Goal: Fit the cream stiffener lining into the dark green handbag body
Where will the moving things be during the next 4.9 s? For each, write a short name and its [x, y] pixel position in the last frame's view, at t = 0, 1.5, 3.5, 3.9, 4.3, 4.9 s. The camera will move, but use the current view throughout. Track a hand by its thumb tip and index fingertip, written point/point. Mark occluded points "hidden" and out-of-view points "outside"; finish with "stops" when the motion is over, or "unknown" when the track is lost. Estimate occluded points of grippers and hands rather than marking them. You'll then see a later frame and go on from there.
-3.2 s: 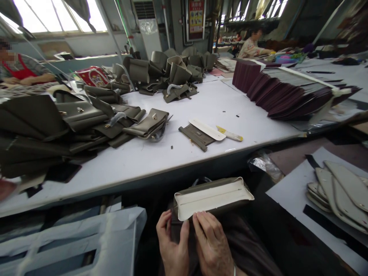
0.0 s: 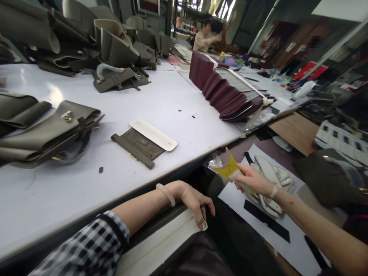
dark green handbag body with cream stiffener: [161, 244] [166, 237] [176, 237] [175, 240] [171, 247] [175, 239]
yellow curved scraper tool: [232, 169] [209, 244] hidden [185, 194] [212, 190] [205, 198]
left hand: [196, 235]/[214, 219] [201, 225]/[214, 201] [196, 204]/[198, 210] [195, 206]/[197, 213] [193, 208]/[191, 218] [191, 206]/[189, 184]
right hand: [233, 177]/[230, 177] [204, 228]/[205, 243] unknown

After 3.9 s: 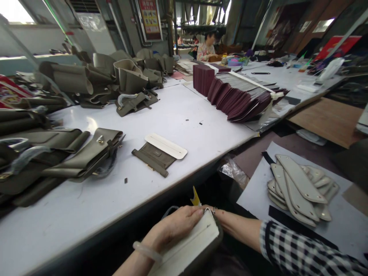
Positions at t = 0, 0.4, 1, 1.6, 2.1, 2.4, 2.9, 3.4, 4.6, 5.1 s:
dark green handbag body with cream stiffener: [190, 244] [186, 250] [189, 242] [187, 244] [189, 246] [189, 248] [181, 256] [186, 247] [182, 243] [171, 248]
yellow curved scraper tool: [197, 199] [225, 195] [217, 203] [218, 204] [220, 208] [222, 214] [224, 234] [216, 200] [164, 231] [128, 257]
left hand: [206, 210]/[210, 218] [204, 212]/[204, 224] [202, 211]/[199, 190] [203, 210]/[209, 200] [205, 212]/[208, 210] [206, 213]/[209, 211] [203, 212]/[208, 211] [202, 214]/[207, 211] [154, 272]/[155, 263] [136, 246]/[149, 244]
right hand: [226, 217]/[213, 226] [217, 194]/[219, 207] [201, 196]/[212, 194] [200, 197]/[211, 195] [201, 197]/[213, 198] [203, 199]/[215, 204] [211, 212]/[226, 227] [208, 203]/[204, 202] [150, 238]/[163, 229] [103, 273]/[125, 253]

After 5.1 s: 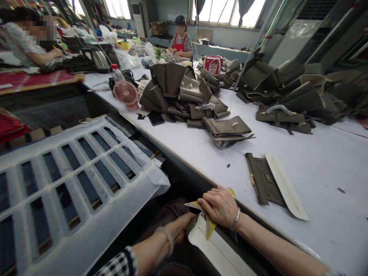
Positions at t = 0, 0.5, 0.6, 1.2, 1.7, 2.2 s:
yellow curved scraper tool: [210, 213] [208, 212] [209, 211] [212, 215] [216, 231] [217, 207]
right hand: [199, 200]/[207, 207] [194, 204]/[203, 205] [194, 205]/[203, 205] [196, 208]/[205, 208] [202, 217]/[209, 222] [213, 201]/[208, 205]

